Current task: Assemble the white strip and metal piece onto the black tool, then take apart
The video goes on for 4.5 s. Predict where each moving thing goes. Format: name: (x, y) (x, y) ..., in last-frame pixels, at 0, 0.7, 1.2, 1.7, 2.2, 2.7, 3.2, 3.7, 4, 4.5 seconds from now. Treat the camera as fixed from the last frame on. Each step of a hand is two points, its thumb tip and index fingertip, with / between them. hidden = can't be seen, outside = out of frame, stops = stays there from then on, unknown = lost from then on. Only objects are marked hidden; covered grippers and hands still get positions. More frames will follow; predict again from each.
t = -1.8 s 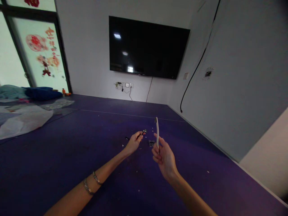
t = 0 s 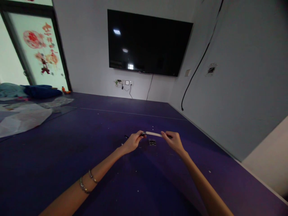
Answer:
black and silver razor handle: (142, 135) (145, 141) (146, 144) (146, 144) (147, 144) (140, 139) (142, 135) (143, 141) (143, 142) (142, 140)
white toothbrush: (156, 134) (156, 133) (156, 133) (159, 132) (160, 133) (153, 137) (156, 133) (157, 131) (158, 126) (150, 139)
left hand: (143, 136)/(147, 138) (147, 138)/(149, 141) (148, 138)/(150, 140) (148, 139)/(151, 139) (150, 139)/(151, 140) (144, 139)/(147, 139) stops
right hand: (163, 133)/(168, 141) (164, 132)/(167, 140) (163, 132)/(166, 140) (165, 131)/(167, 140) (166, 132)/(170, 140) (162, 132)/(169, 141) (163, 131)/(170, 141) (163, 130)/(166, 139) (159, 129)/(156, 132) (149, 144)/(149, 145)

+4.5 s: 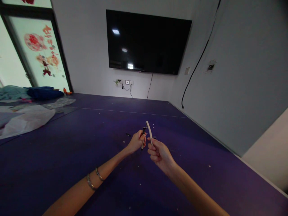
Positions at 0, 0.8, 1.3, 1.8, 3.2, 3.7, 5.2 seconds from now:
black and silver razor handle: (143, 137) (142, 138) (141, 137) (141, 134) (140, 132) (137, 140) (139, 145)
white toothbrush: (151, 135) (146, 139) (143, 141) (146, 135) (147, 135) (151, 122) (148, 131)
left hand: (145, 135)/(146, 136) (145, 135)/(145, 136) (143, 134)/(144, 134) (143, 133)/(144, 134) (143, 129)/(143, 130) (142, 136)/(140, 137) (144, 141)/(142, 140)
right hand: (150, 140)/(149, 142) (145, 145)/(144, 148) (143, 146)/(142, 149) (145, 141)/(144, 145) (147, 139)/(147, 141) (155, 125)/(154, 127) (151, 131)/(152, 135)

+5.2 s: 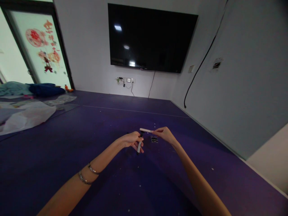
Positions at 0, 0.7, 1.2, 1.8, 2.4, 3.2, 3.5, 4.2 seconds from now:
black and silver razor handle: (140, 145) (141, 142) (140, 142) (139, 134) (135, 125) (136, 128) (136, 129) (137, 132)
white toothbrush: (149, 131) (151, 131) (152, 129) (157, 123) (154, 133) (148, 148) stops
left hand: (145, 141)/(143, 140) (145, 139)/(143, 138) (146, 138)/(143, 138) (143, 131)/(142, 131) (138, 123)/(139, 122) (140, 125)/(140, 125) (141, 126)/(140, 126) (142, 130)/(142, 129)
right hand: (152, 131)/(153, 135) (154, 132)/(155, 134) (155, 131)/(155, 133) (159, 128)/(157, 127) (153, 132)/(154, 137) (147, 146)/(150, 148) (153, 137)/(154, 141) (155, 139)/(154, 138)

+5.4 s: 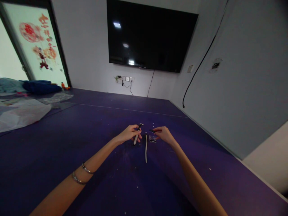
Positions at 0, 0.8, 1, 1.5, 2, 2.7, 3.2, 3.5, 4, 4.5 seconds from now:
black and silver razor handle: (137, 135) (144, 136) (144, 137) (144, 137) (145, 137) (144, 137) (144, 137) (144, 137) (144, 136) (141, 134)
razor cartridge with green strip: (152, 131) (146, 126) (146, 126) (146, 127) (146, 127) (145, 129) (146, 129) (146, 128) (146, 127) (144, 122)
left hand: (142, 132)/(141, 132) (149, 140)/(142, 137) (150, 140)/(142, 138) (150, 140)/(142, 138) (151, 140)/(143, 138) (150, 140)/(143, 139) (150, 140)/(142, 139) (150, 139)/(142, 139) (150, 138)/(142, 139) (144, 129)/(144, 132)
right hand: (155, 134)/(152, 131) (151, 129)/(149, 126) (150, 129)/(149, 126) (149, 130)/(148, 127) (149, 130)/(148, 127) (149, 131)/(149, 129) (149, 131)/(149, 130) (149, 131)/(150, 130) (150, 130)/(150, 128) (155, 123)/(155, 122)

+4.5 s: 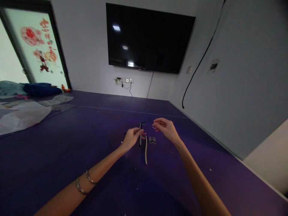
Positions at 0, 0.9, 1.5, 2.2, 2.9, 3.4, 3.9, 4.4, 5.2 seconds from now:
black and silver razor handle: (140, 135) (138, 134) (137, 143) (137, 146) (140, 148) stops
razor cartridge with green strip: (144, 122) (140, 121) (138, 135) (138, 137) (138, 137) (138, 137) hidden hidden hidden
black razor cartridge: (125, 134) (125, 134) (125, 134) (125, 134) (130, 131) (132, 129) (144, 131) (145, 132) (149, 136)
left hand: (144, 130)/(144, 133) (141, 127)/(143, 130) (131, 121)/(132, 126) (131, 125)/(130, 127) (129, 136)/(127, 133) (134, 133)/(133, 126) (144, 135)/(144, 126) (144, 136)/(146, 127) (147, 139)/(148, 136)
right hand: (155, 124)/(154, 123) (138, 140)/(140, 145) (141, 146)/(143, 151) (139, 147)/(142, 147) (158, 136)/(159, 140) (155, 133)/(153, 133) (148, 131)/(147, 131) (148, 132)/(146, 132) (153, 135)/(152, 136)

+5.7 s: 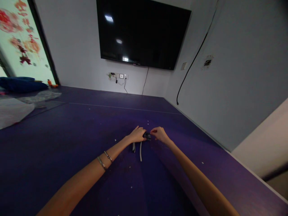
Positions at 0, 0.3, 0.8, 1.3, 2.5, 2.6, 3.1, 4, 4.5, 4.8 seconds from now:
black and silver razor handle: (134, 146) (134, 146) (134, 146) (134, 146) (134, 143) (135, 141) (141, 141) (186, 147) (186, 148) hidden
white toothbrush: (140, 149) (140, 149) (140, 149) (140, 149) (140, 149) (140, 149) (140, 149) (140, 149) (143, 148) (154, 143)
razor cartridge with green strip: hidden hidden hidden hidden (133, 132) (135, 129) (141, 128) (177, 137) (176, 137) hidden
left hand: (146, 140)/(147, 134) (146, 140)/(147, 136) (146, 140)/(147, 137) (145, 139)/(146, 133) (136, 144)/(133, 143) (137, 142)/(134, 142) (143, 141)/(139, 141) (142, 146)/(138, 148) (140, 145)/(139, 147) (151, 141)/(148, 142)
right hand: (151, 133)/(149, 134) (150, 135)/(148, 135) (150, 136)/(148, 137) (153, 132)/(151, 132) (146, 140)/(145, 138) (142, 135)/(143, 133) (141, 135)/(141, 133) (182, 143)/(182, 145) (182, 143)/(182, 144) (159, 130)/(159, 130)

